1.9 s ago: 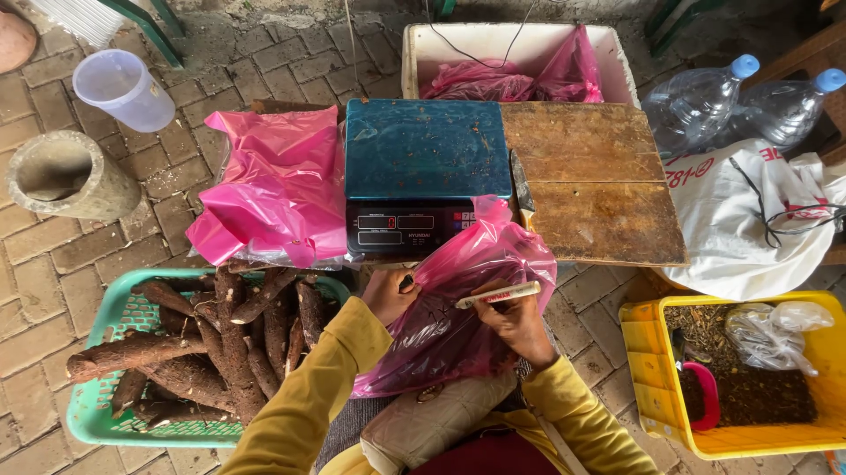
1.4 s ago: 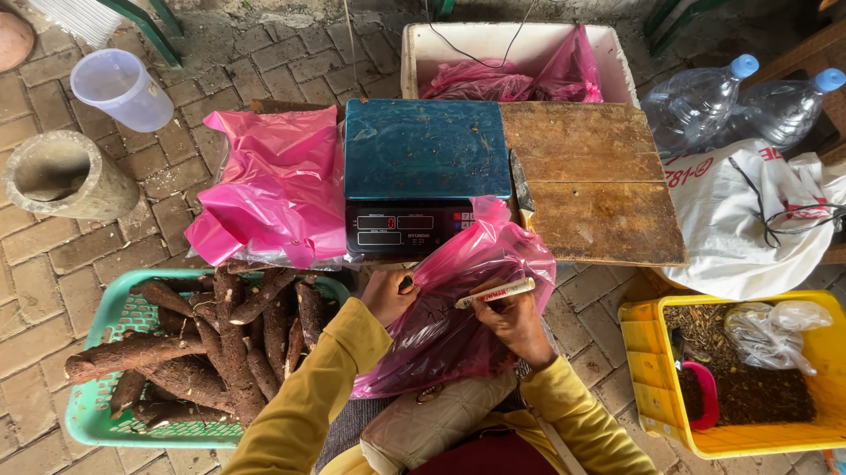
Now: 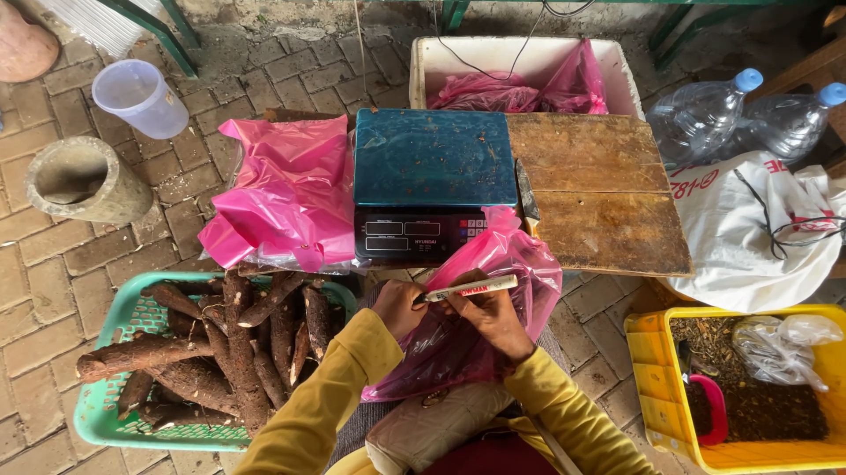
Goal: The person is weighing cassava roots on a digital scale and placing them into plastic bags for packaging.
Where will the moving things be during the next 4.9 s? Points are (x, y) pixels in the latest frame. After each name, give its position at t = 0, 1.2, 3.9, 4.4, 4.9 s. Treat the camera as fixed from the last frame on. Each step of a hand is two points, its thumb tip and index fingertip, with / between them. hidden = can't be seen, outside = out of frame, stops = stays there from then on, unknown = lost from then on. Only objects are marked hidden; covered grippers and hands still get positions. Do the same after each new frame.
white marker pen: (469, 288) (483, 273) hidden hidden hidden
filled pink plastic bag: (469, 314) (485, 321) (469, 99) stops
left hand: (426, 303)/(425, 304) (456, 315)/(444, 308) (419, 330)/(419, 326) (307, 382)/(299, 377) (321, 306)/(320, 304)
right hand: (455, 297)/(449, 291) (494, 284)/(469, 267) (529, 244)/(531, 214) (524, 258)/(529, 246) (321, 281)/(294, 233)

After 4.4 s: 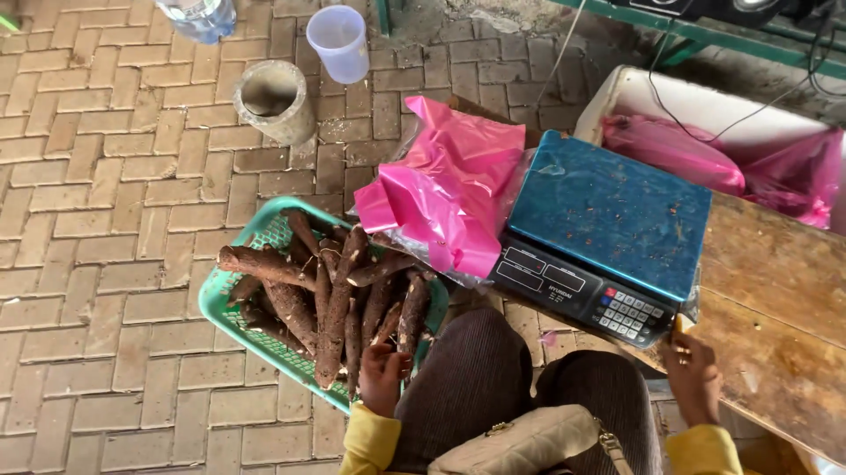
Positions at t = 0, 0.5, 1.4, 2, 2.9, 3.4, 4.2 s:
stack of flat pink plastic bags: (443, 182) (443, 182) (463, 167) (475, 179) (456, 164) stops
pack of clear plastic bags: hidden hidden (447, 245) (329, 231) (453, 189) (445, 189) (445, 189)
left hand: (396, 354)/(389, 346) (432, 289)/(430, 286) (425, 243)/(427, 249) (299, 234)/(310, 210) (427, 229)/(426, 228) (339, 344)/(329, 344) (435, 348)/(409, 331)
right hand: (662, 345)/(675, 334) (455, 275)/(455, 221) (476, 226)/(482, 231) (479, 265)/(485, 264) (474, 279)/(479, 264) (423, 347)/(447, 348) (431, 318)/(454, 326)

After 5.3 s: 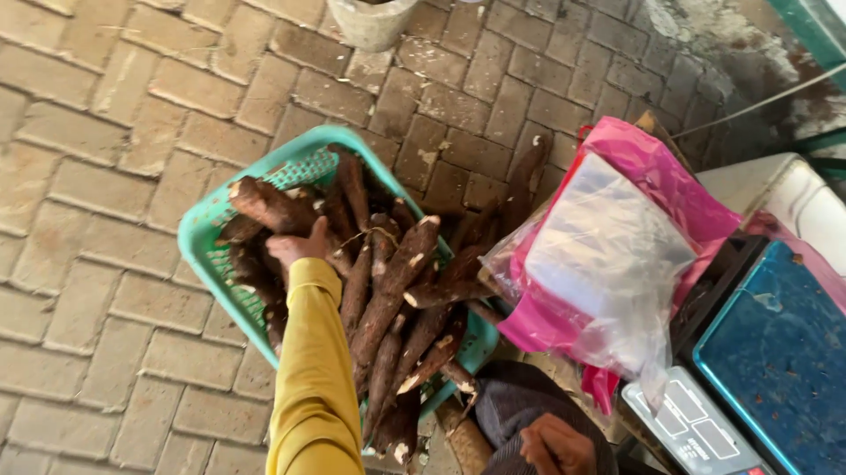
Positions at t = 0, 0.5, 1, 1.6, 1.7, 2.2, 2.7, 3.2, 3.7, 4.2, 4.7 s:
large tapered cassava root: (280, 214) (282, 255) outside outside outside (818, 441) (816, 444) (838, 451) stops
left hand: (326, 222)/(278, 236) (315, 265)/(272, 258) (437, 414)/(439, 376) outside outside outside outside (529, 446)/(546, 445) (310, 396)/(305, 389) (370, 425)/(359, 404) (389, 433)/(380, 422)

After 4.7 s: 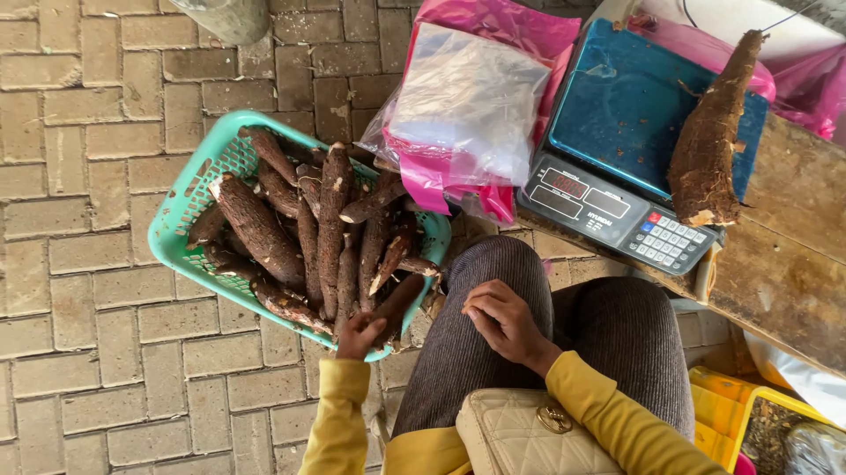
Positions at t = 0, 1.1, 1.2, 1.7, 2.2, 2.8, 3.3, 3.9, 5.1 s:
small cassava root with pointed tip: (394, 307) (532, 363) (524, 357) (504, 305) (496, 287) (498, 286) (438, 299) (402, 260) (656, 140)
medium dark cassava root: hidden hidden hidden (389, 304) (393, 294) (400, 333) (347, 292) (376, 289) hidden
left hand: (382, 319)/(378, 319) (455, 328)/(486, 333) (443, 322)/(469, 331) (375, 344)/(378, 334) (407, 305)/(377, 326) (378, 382)/(383, 376) (365, 371)/(373, 331) (401, 334)/(404, 329) (334, 323)/(337, 330)
right hand: (469, 309)/(468, 311) (502, 331)/(498, 311) (503, 329)/(496, 308) (514, 281)/(502, 279) (511, 281)/(494, 271) (514, 276)/(505, 276) (437, 275)/(432, 274) (400, 313)/(408, 272) (647, 275)/(646, 276)

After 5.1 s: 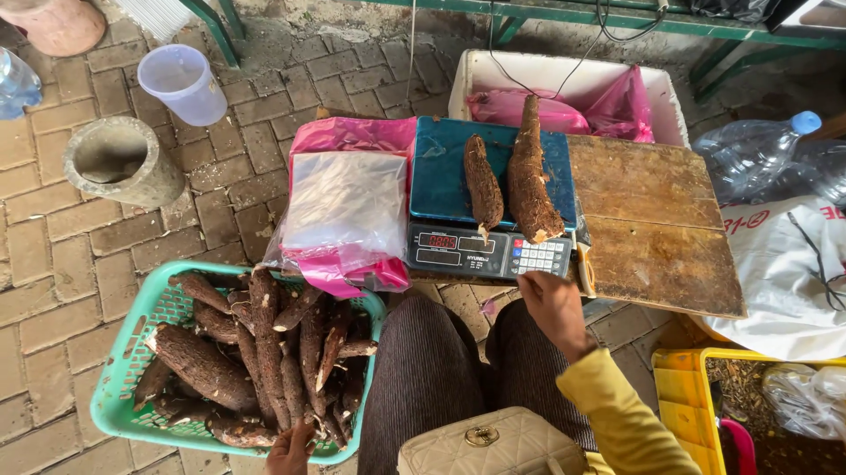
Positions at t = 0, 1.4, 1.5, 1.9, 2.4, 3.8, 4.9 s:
single clear plastic bag: hidden hidden hidden hidden hidden (555, 370) (483, 384)
left hand: (298, 422)/(304, 428) (302, 379)/(302, 375) (312, 348)/(311, 345) (344, 275)/(338, 253) (341, 255)/(360, 219) (468, 396)/(476, 380) (376, 376)/(369, 366)
right hand: (521, 277)/(523, 278) (500, 302)/(500, 297) (460, 301)/(460, 296) (369, 266)/(367, 248) (375, 244)/(371, 230) (644, 362)/(631, 375) (579, 382)/(569, 378)

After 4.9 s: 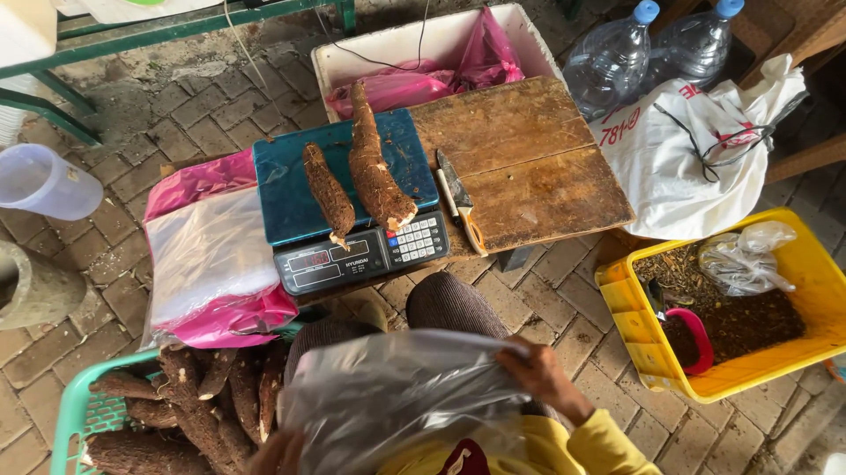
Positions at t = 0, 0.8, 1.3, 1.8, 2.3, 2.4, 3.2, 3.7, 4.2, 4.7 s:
white marker pen: (447, 193) (447, 193) (473, 196) (503, 306) (494, 309) (496, 310) (523, 288) (508, 310) (506, 316) (512, 312)
single clear plastic bag: (403, 396) (457, 324) (459, 324) (459, 340) (459, 340) (459, 340) (459, 340) (455, 334) stops
left hand: (308, 421)/(301, 413) (505, 393)/(506, 354) (493, 392)/(493, 357) (476, 338)/(469, 341) (456, 330)/(462, 357) (454, 327)/(461, 355) (441, 329)/(449, 354) (441, 331)/(445, 353) stops
right hand: (503, 357)/(495, 355) (470, 230)/(468, 228) (457, 221)/(464, 221) (481, 319)/(479, 327) (484, 322)/(475, 329) (485, 322)/(475, 326) (498, 304)/(491, 306) (482, 322)/(478, 315) stops

